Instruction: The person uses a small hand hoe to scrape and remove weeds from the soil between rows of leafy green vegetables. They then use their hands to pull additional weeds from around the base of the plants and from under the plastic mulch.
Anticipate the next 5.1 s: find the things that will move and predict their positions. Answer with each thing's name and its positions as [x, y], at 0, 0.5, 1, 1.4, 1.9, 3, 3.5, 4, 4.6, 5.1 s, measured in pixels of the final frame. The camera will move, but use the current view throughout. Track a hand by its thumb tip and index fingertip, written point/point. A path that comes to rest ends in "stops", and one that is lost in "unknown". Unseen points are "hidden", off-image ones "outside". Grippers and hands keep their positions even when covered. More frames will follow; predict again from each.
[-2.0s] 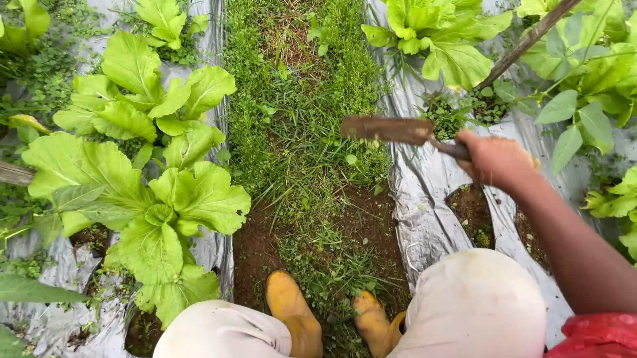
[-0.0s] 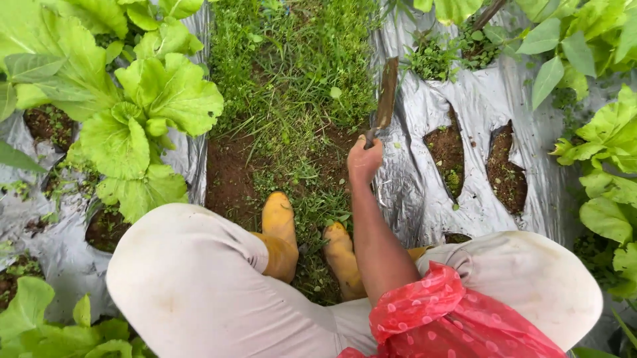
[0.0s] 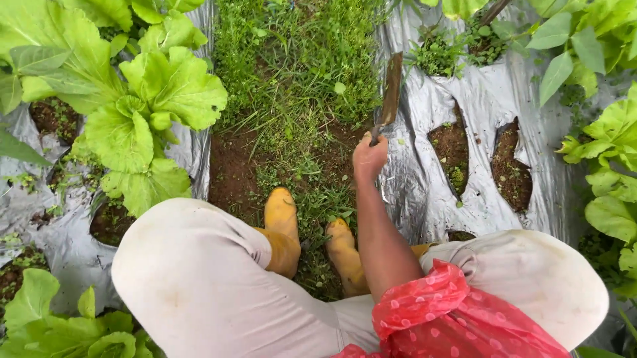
small hand hoe with wooden handle: [389, 103] [375, 109] [366, 114] [372, 102] [369, 108] [360, 128] [354, 131] [355, 129] [356, 128] [356, 123]
clump of green weeds: [336, 99] [336, 99] [336, 99] [336, 99] [336, 99] [336, 99] [329, 107] stops
right hand: [368, 137]/[369, 139] [364, 140]/[366, 141] [355, 141]/[355, 148] [359, 133]/[359, 137] [352, 136]/[355, 143] [347, 149]/[347, 156] [343, 151]/[340, 160] [344, 146]/[341, 155] [348, 143]/[345, 154] [348, 141]/[346, 152]

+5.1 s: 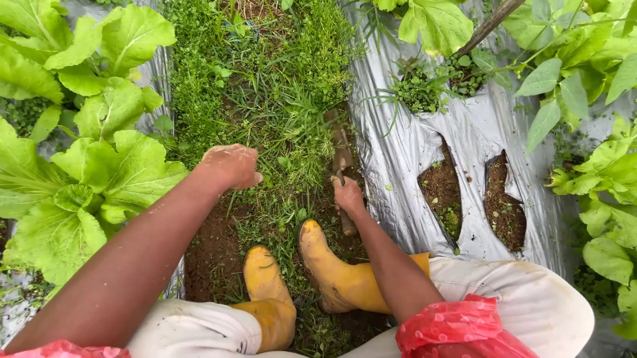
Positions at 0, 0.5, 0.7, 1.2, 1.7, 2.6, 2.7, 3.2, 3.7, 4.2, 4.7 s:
small hand hoe with wooden handle: [341, 157] [332, 159] [339, 159] [336, 167] [329, 167] [333, 151] [335, 150] [337, 150] [328, 154] [314, 184] [299, 192]
clump of green weeds: [309, 147] [299, 144] [302, 148] [302, 145] [292, 150] [296, 147] [299, 147] [297, 146] [298, 147] [287, 159] [277, 150]
left hand: [260, 176]/[252, 161] [276, 162]/[257, 157] [265, 168]/[252, 152] [262, 166]/[263, 146] [256, 156]/[256, 151] [238, 158]/[241, 150] [238, 161]/[242, 150] [234, 165]/[238, 153] [233, 167]/[233, 160] [234, 162]/[234, 169] [232, 165]/[238, 169]
right hand: [335, 177]/[333, 188] [329, 182]/[330, 192] [329, 182]/[327, 192] [330, 188]/[328, 194] [326, 191]/[327, 199] [332, 168]/[327, 187] [332, 168]/[327, 186] [334, 170]/[327, 186] [323, 171]/[319, 189] [315, 199]/[323, 214] [303, 208]/[308, 216]

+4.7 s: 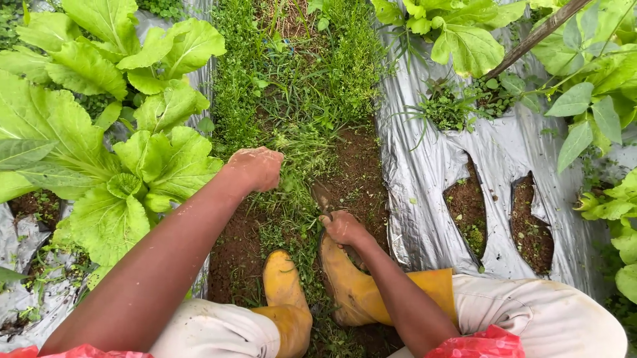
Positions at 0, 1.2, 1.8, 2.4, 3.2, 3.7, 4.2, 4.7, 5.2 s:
small hand hoe with wooden handle: [322, 200] [385, 167] [370, 171] [363, 158] [352, 150] [348, 156] [334, 189] stops
left hand: [268, 166]/[271, 172] [262, 166]/[268, 164] [264, 167]/[263, 161] [271, 168]/[265, 167] [281, 170]/[270, 168] [269, 176]/[262, 183] [261, 171]/[259, 174] [278, 169]/[276, 157] [270, 168]/[269, 157]
right hand: [326, 215]/[329, 225] [393, 209]/[400, 202] [362, 197]/[365, 200] [355, 183]/[349, 190] [348, 171]/[341, 185] [343, 177]/[337, 191] [335, 183]/[331, 198] stops

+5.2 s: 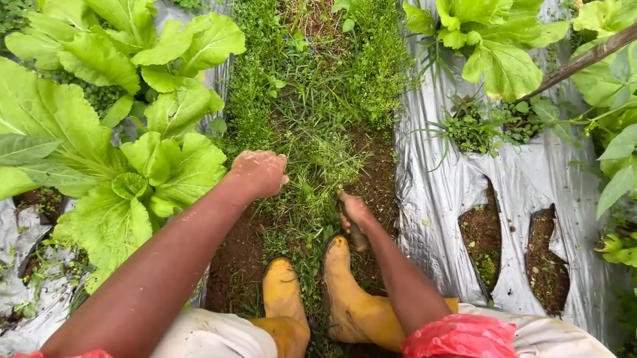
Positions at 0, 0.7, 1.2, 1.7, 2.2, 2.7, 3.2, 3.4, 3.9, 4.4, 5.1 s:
small hand hoe with wooden handle: [342, 199] [366, 174] [364, 180] [370, 188] [369, 184] [366, 185] [346, 210] [333, 217] [338, 206] [375, 177] [356, 168]
clump of green weeds: [323, 164] [329, 166] [333, 166] [342, 167] [340, 165] [338, 165] [333, 168] [320, 177] [304, 205] [300, 211] [300, 211]
left hand: [280, 176]/[280, 164] [279, 182]/[274, 163] [293, 186]/[289, 173] [299, 177]/[298, 167] [301, 179]/[304, 180] [293, 181]/[294, 180] [284, 172]/[287, 171] [274, 173]/[274, 174] [285, 163]/[284, 161] [283, 149]/[281, 146] [303, 166]/[298, 161]
right hand: [341, 194]/[341, 211] [359, 193]/[358, 201] [358, 186]/[354, 197] [368, 201]/[364, 209] [367, 199]/[370, 203] [363, 196]/[365, 203] [344, 210]/[342, 222] [330, 219]/[334, 225] [350, 246]/[357, 235] [372, 218]/[378, 213] [350, 205]/[351, 208]

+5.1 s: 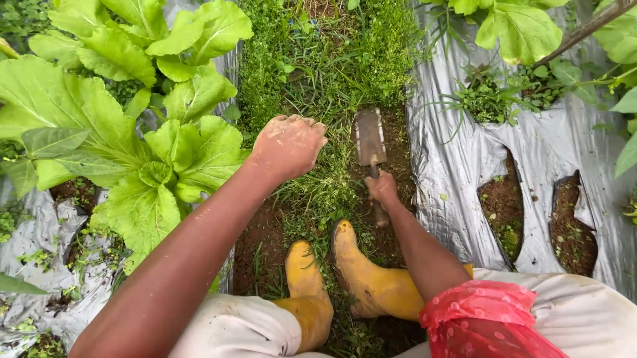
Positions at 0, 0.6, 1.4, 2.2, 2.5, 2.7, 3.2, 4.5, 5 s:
small hand hoe with wooden handle: [371, 147] [353, 155] [352, 164] [367, 137] [342, 172] [331, 195] [294, 253] [377, 177] [374, 164]
clump of green weeds: [320, 187] [321, 184] [318, 180] [323, 186] [309, 189] [301, 207] [298, 230] [307, 232] [307, 232]
left hand: [321, 141]/[316, 138] [320, 121]/[314, 120] [301, 118]/[299, 117] [315, 121]/[302, 112] [323, 118]/[305, 110] [337, 115]/[316, 108] [314, 123]/[299, 116] [315, 120]/[309, 118] [310, 124]/[301, 122]
right hand: [368, 184]/[368, 187] [363, 189]/[365, 188] [358, 193]/[360, 191] [370, 180]/[377, 172] [351, 203]/[355, 192] [350, 225]/[349, 214] [332, 270]/[326, 257] [371, 205]/[368, 210] [370, 192]/[367, 196]

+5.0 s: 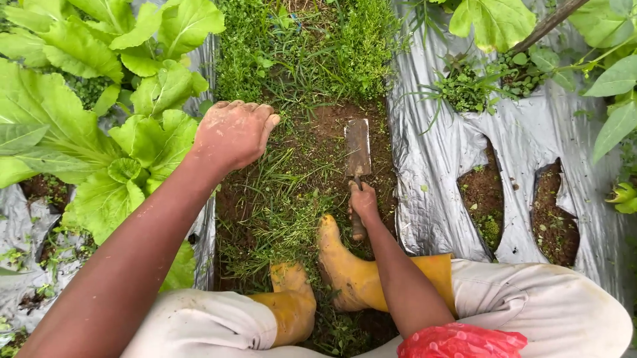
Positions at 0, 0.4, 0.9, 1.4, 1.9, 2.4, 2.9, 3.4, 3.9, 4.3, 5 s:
small hand hoe with wooden handle: [357, 158] [353, 171] [353, 171] [353, 169] [347, 166] [349, 160] [350, 157] [349, 163] [331, 168] [333, 165] [329, 156]
left hand: [276, 116]/[271, 115] [285, 119]/[280, 116] [297, 118]/[289, 112] [284, 110]/[270, 79] [260, 113]/[242, 75] [251, 112]/[233, 78] [268, 110]/[248, 77] [266, 108]/[253, 79] [262, 109]/[248, 80] [253, 106]/[239, 77] [254, 112]/[242, 86]
right hand: [354, 186]/[351, 190] [349, 199]/[346, 202] [349, 200]/[347, 204] [348, 197]/[351, 200] [341, 200]/[344, 199] [343, 191]/[343, 194] [349, 185]/[345, 195] [349, 189]/[345, 198] [336, 197]/[336, 201] [340, 192]/[339, 199] [337, 186]/[337, 193]

